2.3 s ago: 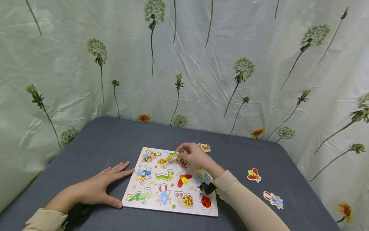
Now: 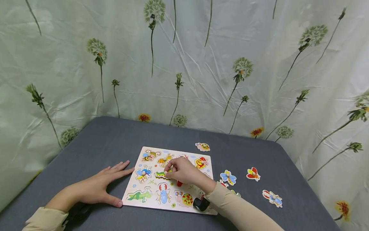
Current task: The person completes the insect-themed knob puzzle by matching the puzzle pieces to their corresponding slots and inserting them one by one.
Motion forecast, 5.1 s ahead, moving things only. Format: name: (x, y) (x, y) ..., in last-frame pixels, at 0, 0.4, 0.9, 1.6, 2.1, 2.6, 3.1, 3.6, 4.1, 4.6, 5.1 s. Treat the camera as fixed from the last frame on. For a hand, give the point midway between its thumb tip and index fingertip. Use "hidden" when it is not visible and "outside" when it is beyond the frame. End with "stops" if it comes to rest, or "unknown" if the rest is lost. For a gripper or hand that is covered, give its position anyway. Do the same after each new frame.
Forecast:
right hand: (163, 176) (162, 178) (163, 178) (189, 145) (204, 142) (220, 147) (239, 155) (252, 165) (255, 176) stops

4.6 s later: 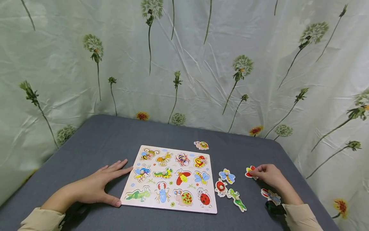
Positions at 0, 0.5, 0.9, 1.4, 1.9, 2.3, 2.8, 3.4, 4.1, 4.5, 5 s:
red-winged moth puzzle piece: (251, 173) (250, 172) (251, 174) (251, 172) (250, 173) (250, 171) (245, 167) (230, 166) (214, 169) (205, 172) (192, 175)
right hand: (251, 176) (251, 174) (252, 176) (252, 175) (252, 174) (252, 171) (245, 168) (230, 167) (215, 169) (205, 172) (193, 173)

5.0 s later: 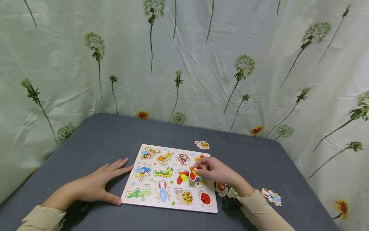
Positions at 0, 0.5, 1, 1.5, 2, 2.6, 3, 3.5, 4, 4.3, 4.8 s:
red-winged moth puzzle piece: (193, 174) (185, 176) stops
right hand: (193, 173) (184, 177) (181, 177) (181, 177) (182, 178) (181, 177) (189, 172) (211, 170) (226, 173) stops

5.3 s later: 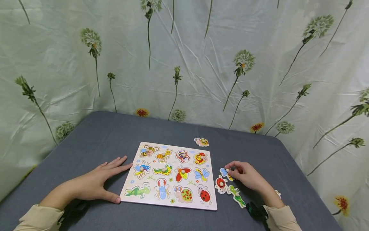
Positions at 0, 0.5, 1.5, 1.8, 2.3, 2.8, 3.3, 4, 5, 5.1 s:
blue-winged dragonfly puzzle piece: (227, 173) (229, 172) (227, 171) (228, 170) (229, 170) (229, 170) (228, 170) (228, 170) (214, 171) (211, 172)
right hand: (224, 172) (227, 172) (228, 172) (228, 172) (229, 174) (229, 173) (228, 172) (228, 171) (215, 172) (213, 172)

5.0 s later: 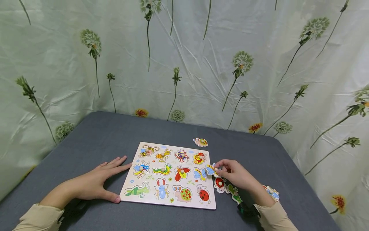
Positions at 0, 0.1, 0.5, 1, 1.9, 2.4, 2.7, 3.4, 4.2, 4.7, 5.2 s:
blue-winged dragonfly puzzle piece: (213, 171) (210, 171) (205, 172) (201, 174) stops
right hand: (214, 172) (212, 172) (205, 173) (202, 175) (201, 177) (201, 177) (201, 177) (209, 177) (235, 194) stops

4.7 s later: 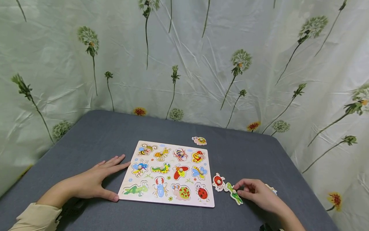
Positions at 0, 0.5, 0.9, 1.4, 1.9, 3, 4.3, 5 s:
green mantis puzzle piece: (234, 194) (232, 193) (232, 194) (235, 191) (239, 188) (237, 185) (202, 174) (177, 174)
right hand: (235, 192) (232, 192) (231, 193) (234, 192) (239, 190) (237, 187) (202, 177) (175, 176)

